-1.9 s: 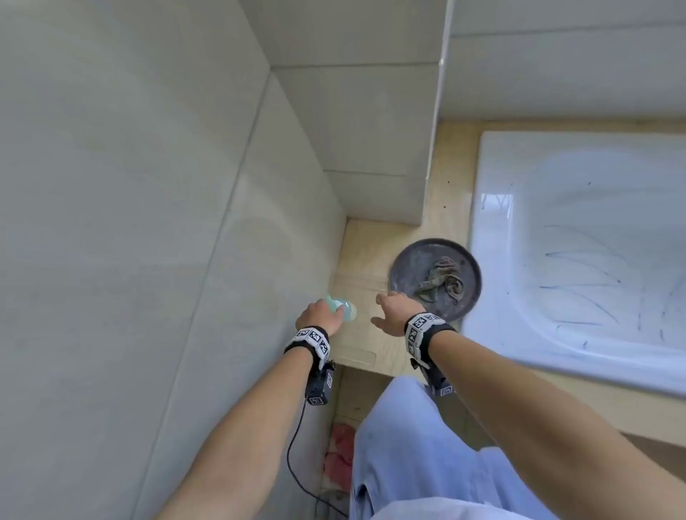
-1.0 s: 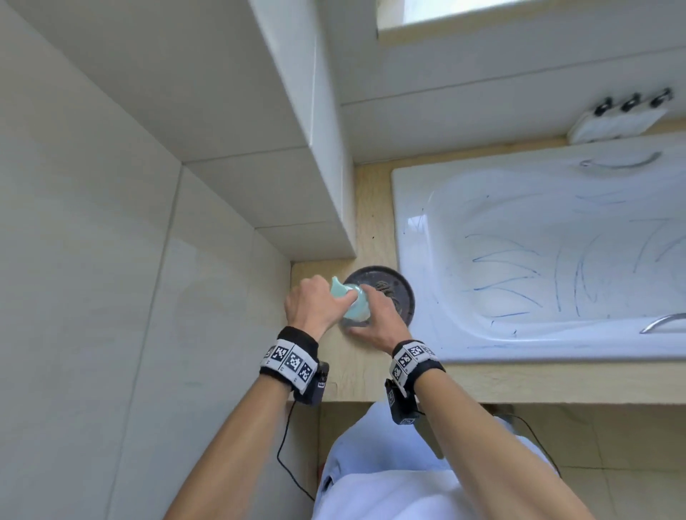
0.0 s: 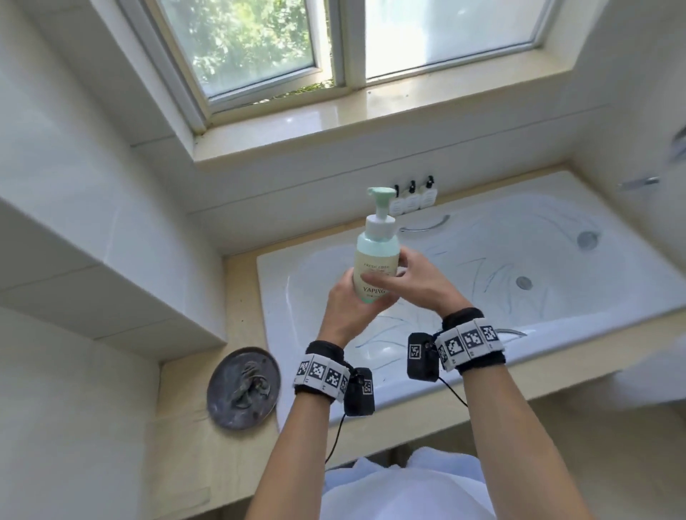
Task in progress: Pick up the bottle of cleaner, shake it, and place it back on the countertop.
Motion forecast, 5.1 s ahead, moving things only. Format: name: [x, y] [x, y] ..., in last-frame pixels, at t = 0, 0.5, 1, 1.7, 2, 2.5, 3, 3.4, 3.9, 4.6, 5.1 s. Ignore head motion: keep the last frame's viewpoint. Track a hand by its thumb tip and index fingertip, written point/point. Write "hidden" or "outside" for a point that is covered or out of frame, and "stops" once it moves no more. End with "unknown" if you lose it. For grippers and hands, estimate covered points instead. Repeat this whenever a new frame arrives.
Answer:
mint green pump bottle of cleaner: [377, 255] [447, 258] [454, 269] [461, 272] [475, 256] [501, 252] [514, 259] [516, 252] [487, 247] [368, 312] [244, 402]
left hand: [399, 293]/[376, 276] [460, 299]/[442, 288] [492, 290]/[475, 295] [497, 287]/[487, 296] [509, 274]/[498, 283] [541, 266]/[526, 277] [553, 271]/[539, 279] [554, 266]/[542, 273] [517, 275]/[471, 259] [388, 287]/[369, 261] [210, 402]/[205, 382]
right hand: [365, 276]/[374, 255] [435, 260]/[481, 200] [455, 275]/[457, 215] [458, 276]/[453, 229] [471, 262]/[473, 210] [500, 255]/[503, 210] [519, 254]/[523, 220] [522, 245]/[530, 205] [499, 242]/[531, 183] [374, 335]/[386, 247] [229, 435]/[218, 344]

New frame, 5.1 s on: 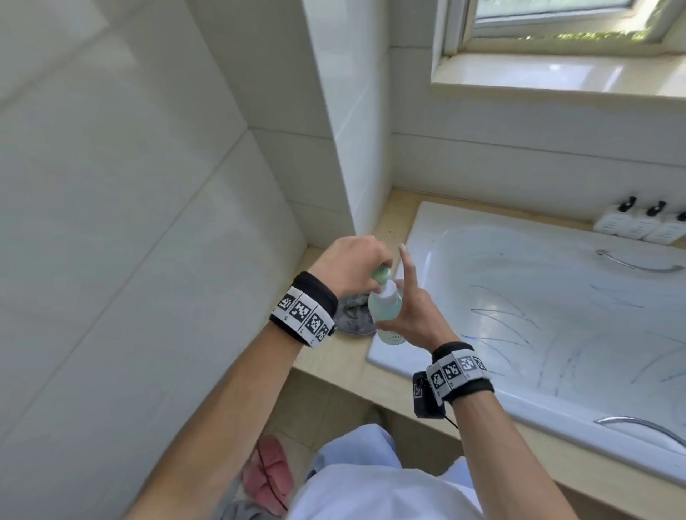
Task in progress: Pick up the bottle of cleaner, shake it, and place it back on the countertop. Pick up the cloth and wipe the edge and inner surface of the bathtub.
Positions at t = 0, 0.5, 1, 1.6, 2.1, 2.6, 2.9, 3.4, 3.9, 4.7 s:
mint green pump bottle of cleaner: [386, 308] [323, 289] [288, 311] stops
gray cleaning cloth: [356, 312] [356, 312] [356, 312] [364, 299] [365, 285] [484, 269] [555, 308] [546, 404] [612, 439] [564, 424]
left hand: [381, 287]/[384, 269] [305, 289]/[302, 279] [278, 304]/[278, 298] [302, 301]/[305, 279] [362, 295]/[356, 270] [486, 268]/[485, 256] [531, 315]/[550, 300] [410, 367]/[411, 356] [452, 403]/[457, 388] [472, 419]/[482, 394]
right hand: [376, 321]/[409, 246] [368, 313]/[381, 267] [366, 310]/[367, 293] [365, 315]/[365, 304] [376, 271]/[375, 265] [514, 263]/[505, 262] [578, 305]/[561, 294] [556, 410]/[556, 394] [614, 451]/[626, 438] [573, 437]/[571, 422]

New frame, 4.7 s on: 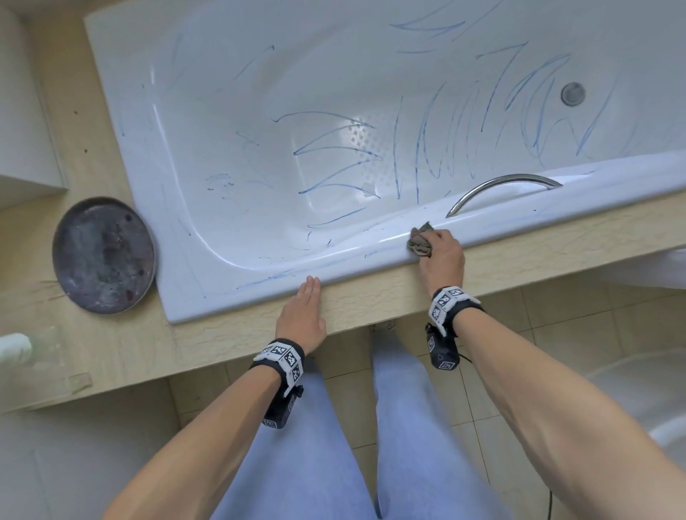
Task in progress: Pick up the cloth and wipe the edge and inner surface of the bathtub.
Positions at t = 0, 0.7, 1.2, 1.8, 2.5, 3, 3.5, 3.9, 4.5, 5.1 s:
gray cleaning cloth: [420, 241] [266, 278] [198, 293] [194, 295] [187, 305] [158, 230] [183, 292] [165, 272] [160, 197] [128, 129]
left hand: [315, 316]/[315, 277] [198, 350]/[181, 317] [168, 344]/[159, 309] [160, 346]/[163, 305] [160, 343]/[163, 304] [157, 340]/[163, 303] [163, 326]/[155, 291] [162, 321]/[146, 292] [176, 282]/[163, 252] [173, 225]/[154, 195]
right hand: [428, 256]/[422, 238] [286, 298]/[269, 281] [217, 307]/[202, 294] [213, 307]/[196, 295] [203, 319]/[192, 323] [179, 242]/[151, 241] [204, 297]/[186, 308] [184, 290]/[158, 290] [180, 208]/[151, 209] [142, 140]/[119, 140]

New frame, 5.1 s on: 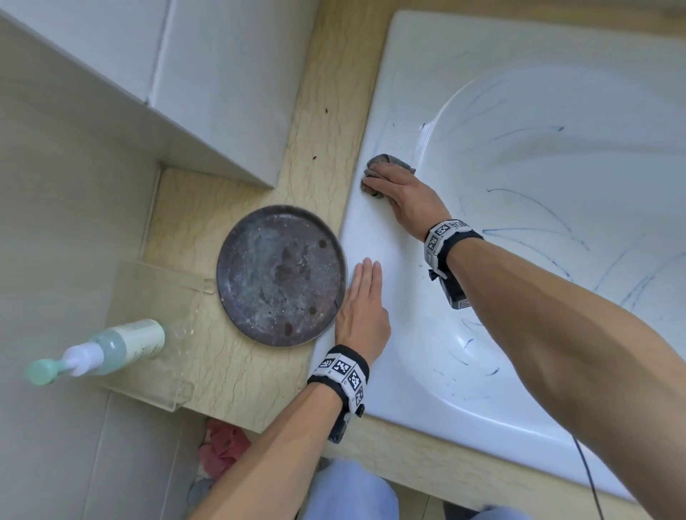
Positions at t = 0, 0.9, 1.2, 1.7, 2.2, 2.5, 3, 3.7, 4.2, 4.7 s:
gray cleaning cloth: [384, 172] [388, 112] [436, 50] [421, 82] [376, 171] [449, 133] [390, 125] [430, 27] [370, 137] [477, 286]
left hand: [375, 305]/[374, 262] [361, 308]/[378, 256] [361, 310]/[378, 256] [363, 308]/[377, 257] [362, 310]/[379, 258] [364, 283]/[376, 243] [364, 277]/[375, 235] [351, 273]/[377, 228] [354, 279]/[376, 233] [368, 319]/[383, 282]
right hand: [391, 192]/[368, 180] [388, 138]/[369, 122] [449, 59]/[435, 48] [438, 99]/[415, 79] [398, 172]/[375, 162] [456, 146]/[446, 117] [403, 150]/[376, 134] [443, 37]/[432, 13] [376, 150]/[366, 131] [478, 298]/[479, 272]

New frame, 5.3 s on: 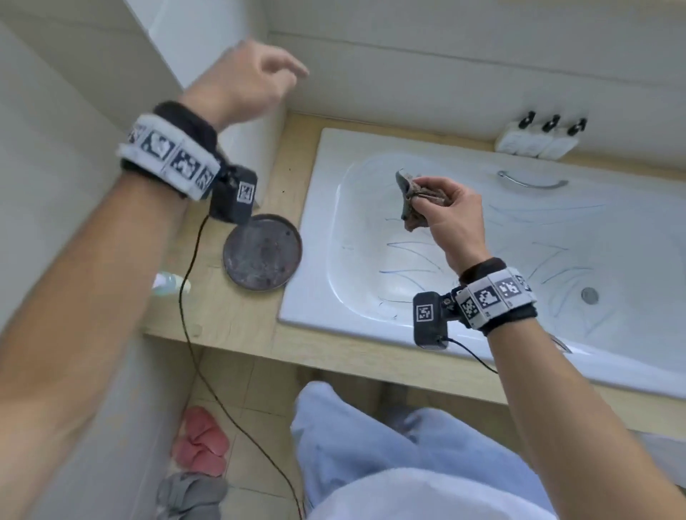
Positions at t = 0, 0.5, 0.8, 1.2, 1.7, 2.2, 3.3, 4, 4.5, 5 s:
gray cleaning cloth: [416, 199] [384, 272] [399, 302] [379, 311] [360, 302] [349, 295] hidden [362, 227] [351, 240] [351, 290]
left hand: [295, 73]/[314, 73] [349, 256]/[337, 240] [335, 321]/[320, 272] [314, 316]/[322, 271] [308, 304]/[324, 270] [307, 290]/[324, 270] [326, 275]/[332, 221] [331, 255]/[333, 205] stops
right hand: [414, 206]/[412, 189] [384, 273]/[382, 268] [403, 311]/[394, 304] [381, 308]/[384, 309] [363, 302]/[357, 305] [352, 305]/[348, 305] [349, 296]/[348, 297] [361, 226]/[360, 224] [346, 249]/[348, 241] [354, 281]/[355, 286]

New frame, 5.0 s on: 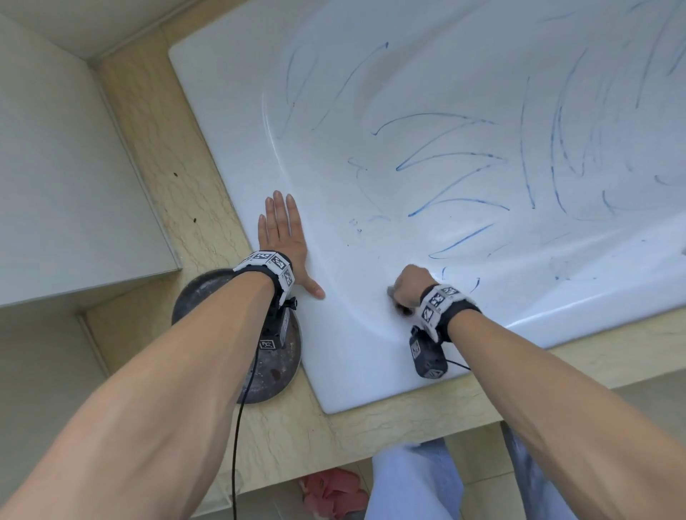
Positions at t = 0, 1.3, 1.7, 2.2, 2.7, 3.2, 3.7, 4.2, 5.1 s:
gray cleaning cloth: [399, 300] [382, 307] [445, 305] [380, 295] [394, 309] [382, 296] [385, 253] [363, 252] [493, 272]
left hand: [335, 294]/[282, 193] [335, 298]/[285, 197] [335, 300]/[287, 200] [365, 328]/[328, 234] [367, 331]/[339, 232] [367, 331]/[342, 231] [365, 332]/[345, 233] stops
right hand: [395, 285]/[400, 290] [387, 320]/[380, 312] [444, 306]/[449, 306] [384, 285]/[382, 280] [401, 296]/[400, 312] [390, 302]/[379, 300] [386, 252]/[382, 256] [353, 262]/[352, 265] [488, 279]/[500, 278]

